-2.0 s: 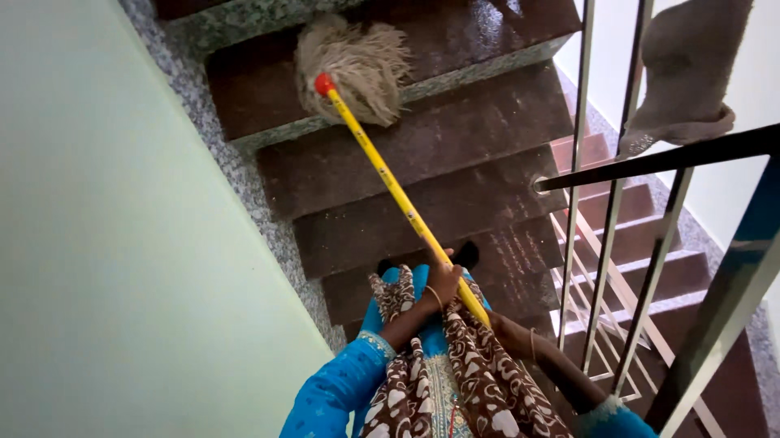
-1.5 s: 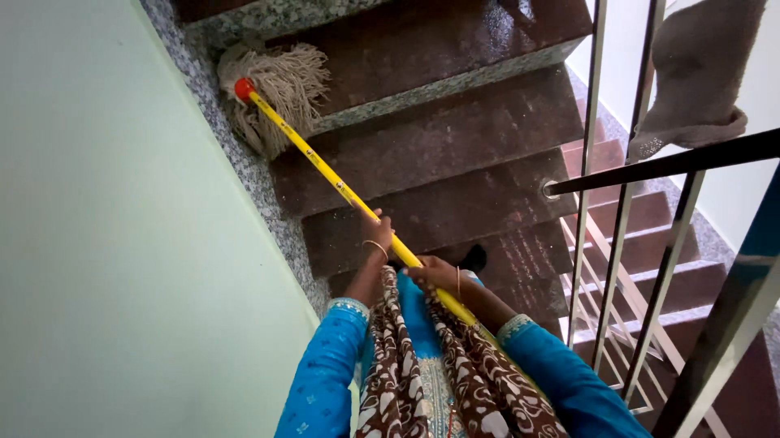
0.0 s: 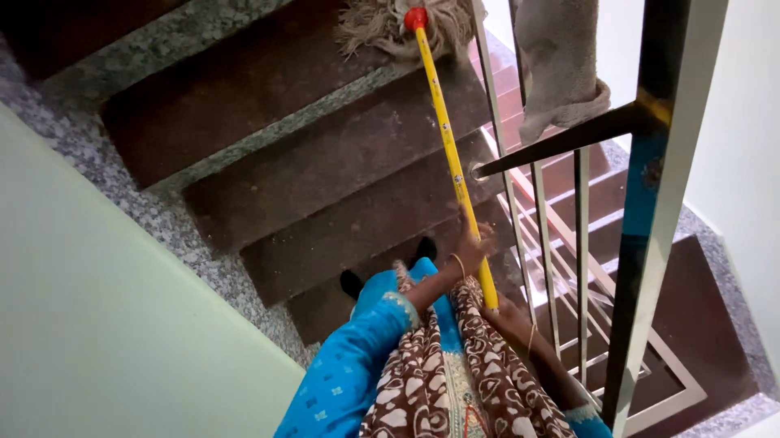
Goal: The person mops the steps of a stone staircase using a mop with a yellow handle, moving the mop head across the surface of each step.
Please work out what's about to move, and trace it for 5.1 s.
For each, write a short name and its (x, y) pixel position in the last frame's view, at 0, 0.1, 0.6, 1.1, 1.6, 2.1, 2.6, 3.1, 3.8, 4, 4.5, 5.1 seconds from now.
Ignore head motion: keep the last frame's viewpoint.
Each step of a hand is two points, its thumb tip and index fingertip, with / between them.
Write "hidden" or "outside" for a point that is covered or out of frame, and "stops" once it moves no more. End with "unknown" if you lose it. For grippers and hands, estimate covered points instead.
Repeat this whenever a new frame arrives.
yellow-handled string mop: (444, 124) (439, 130) (346, 172) (232, 210) (246, 240) (224, 216) (215, 215) (301, 226) (334, 192) (336, 175) (383, 172) (397, 132)
left hand: (492, 241)/(463, 207) (487, 247)/(458, 211) (424, 286)/(419, 268) (327, 254)/(297, 239) (372, 296)/(343, 282) (336, 254)/(318, 247) (340, 258)/(322, 250) (419, 305)/(401, 289) (442, 286)/(424, 273) (433, 255)/(418, 241) (467, 280)/(441, 253) (463, 251)/(432, 220)
right hand: (482, 310)/(485, 305) (481, 316)/(482, 309) (440, 358)/(438, 331) (346, 323)/(354, 318) (407, 351)/(403, 333) (359, 311)/(372, 317) (338, 310)/(357, 314) (443, 365)/(445, 353) (463, 345)/(463, 335) (448, 312)/(454, 319) (479, 337)/(480, 337) (469, 306)/(470, 308)

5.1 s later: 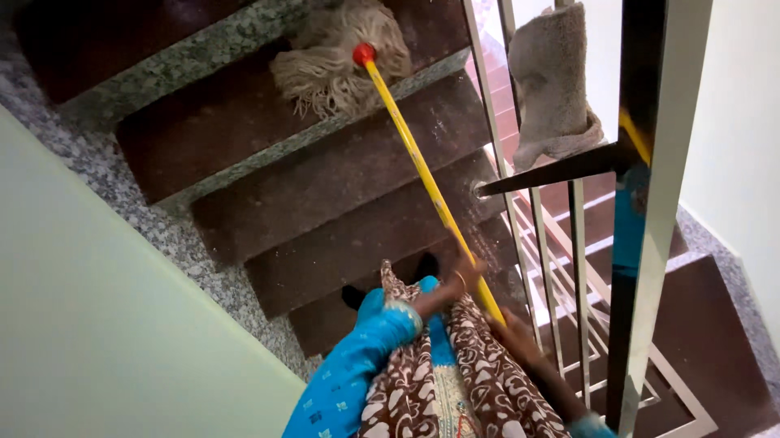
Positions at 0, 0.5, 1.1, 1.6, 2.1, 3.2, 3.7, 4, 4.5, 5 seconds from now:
yellow-handled string mop: (412, 147) (430, 125) (445, 143) (426, 213) (398, 207) (444, 148) (425, 181) (350, 216) (417, 195) (405, 198)
left hand: (478, 261)/(448, 231) (470, 217)/(443, 184) (485, 271)/(458, 231) (452, 326)/(434, 280) (408, 320)/(394, 275) (464, 261)/(448, 224) (458, 275)/(453, 265) (428, 311)/(422, 299) (469, 280)/(468, 271) (451, 268)/(443, 263)
right hand: (487, 316)/(488, 317) (468, 266)/(471, 277) (477, 322)/(475, 326) (435, 368)/(431, 366) (383, 369)/(384, 367) (461, 309)/(457, 315) (444, 345)/(447, 333) (452, 365)/(450, 350) (478, 371)/(474, 372) (451, 367)/(453, 361)

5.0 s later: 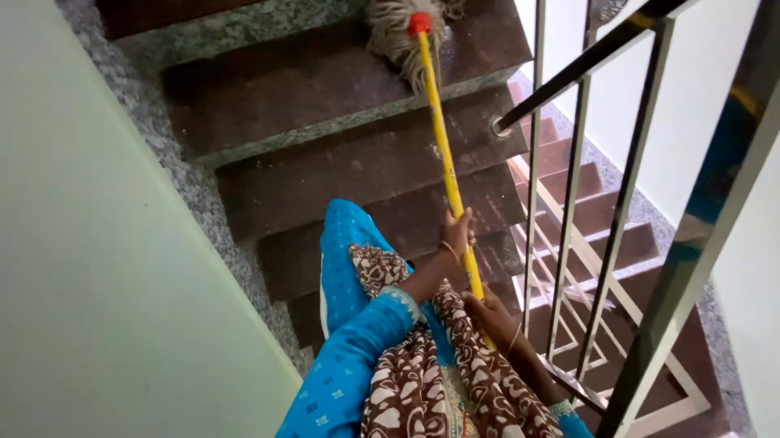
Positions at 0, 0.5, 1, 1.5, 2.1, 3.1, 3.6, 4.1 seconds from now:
yellow-handled string mop: (440, 127) (293, 156) (296, 174) (448, 136) (388, 140) (275, 187) (349, 157) (264, 182)
left hand: (471, 209)/(462, 207) (363, 229)/(365, 236) (364, 231)/(366, 233) (479, 222)/(474, 227) (428, 226)/(425, 226) (350, 235)/(353, 239) (414, 228)/(412, 234) (324, 233)/(330, 234)
right hand: (465, 293)/(466, 292) (403, 309)/(404, 290) (408, 312)/(406, 300) (475, 314)/(474, 309) (429, 311)/(430, 310) (378, 320)/(381, 309) (418, 281)/(424, 276) (362, 296)/(371, 266)

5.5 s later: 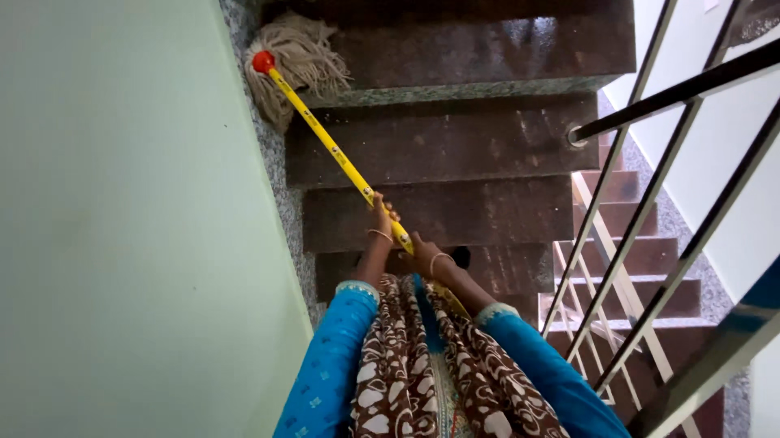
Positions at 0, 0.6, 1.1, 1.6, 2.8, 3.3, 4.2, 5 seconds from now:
yellow-handled string mop: (324, 137) (359, 172) (365, 137) (316, 96) (385, 143) (373, 131) (437, 146) (425, 151)
left hand: (375, 191)/(380, 197) (423, 229)/(432, 241) (434, 219)/(437, 228) (382, 162)/(394, 178) (456, 209)/(464, 229) (444, 194)/(460, 218) (508, 239)/(510, 247) (501, 235)/(503, 245)
right hand: (405, 259)/(414, 240) (456, 296)/(466, 276) (453, 291)/(463, 269) (404, 236)/(419, 217) (476, 280)/(483, 267) (466, 267)/(472, 255) (506, 299)/(512, 284) (497, 294)/(506, 280)

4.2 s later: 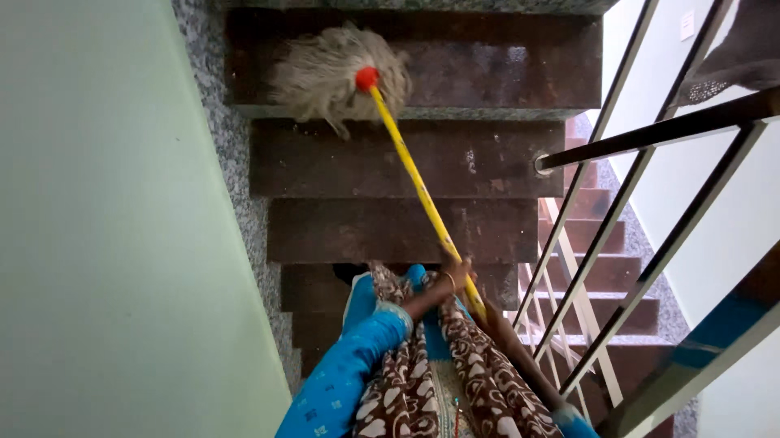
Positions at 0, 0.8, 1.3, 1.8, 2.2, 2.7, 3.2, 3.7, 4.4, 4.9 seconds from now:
yellow-handled string mop: (406, 158) (395, 163) (329, 133) (359, 137) (410, 128) (318, 153) (408, 163) (352, 151) (400, 158) (406, 135)
left hand: (472, 252)/(475, 260) (466, 248)/(468, 257) (377, 185)/(376, 188) (419, 197)/(407, 199) (446, 200)/(441, 204) (374, 205)/(346, 200) (459, 240)/(455, 243) (401, 214)/(381, 206) (452, 226)/(455, 225) (449, 227)/(428, 210)
right hand: (468, 311)/(475, 296) (460, 305)/(470, 291) (388, 260)/(397, 239) (421, 259)/(425, 262) (436, 267)/(440, 266) (382, 268)/(386, 264) (460, 306)/(457, 300) (403, 278)/(405, 268) (456, 294)/(453, 289) (445, 283)/(450, 274)

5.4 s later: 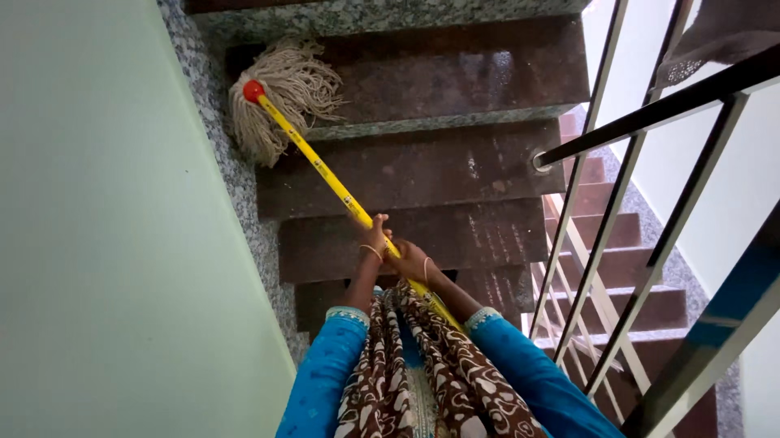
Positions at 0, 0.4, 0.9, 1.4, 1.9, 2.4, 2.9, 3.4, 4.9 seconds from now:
yellow-handled string mop: (319, 165) (393, 146) (413, 130) (336, 151) (442, 150) (484, 149) (397, 151) (331, 175) (478, 139)
left hand: (380, 214)/(361, 211) (450, 213)/(445, 214) (459, 218)/(436, 204) (394, 211)/(385, 207) (487, 243)/(481, 242) (512, 254)/(487, 230) (450, 238)/(445, 230) (390, 225)/(362, 219) (512, 228)/(486, 209)
right hand: (384, 251)/(386, 249) (446, 259)/(447, 261) (449, 258)/(455, 243) (391, 252)/(396, 230) (475, 284)/(476, 279) (500, 288)/(505, 270) (448, 281)/(456, 265) (391, 267)/(395, 264) (501, 264)/(503, 253)

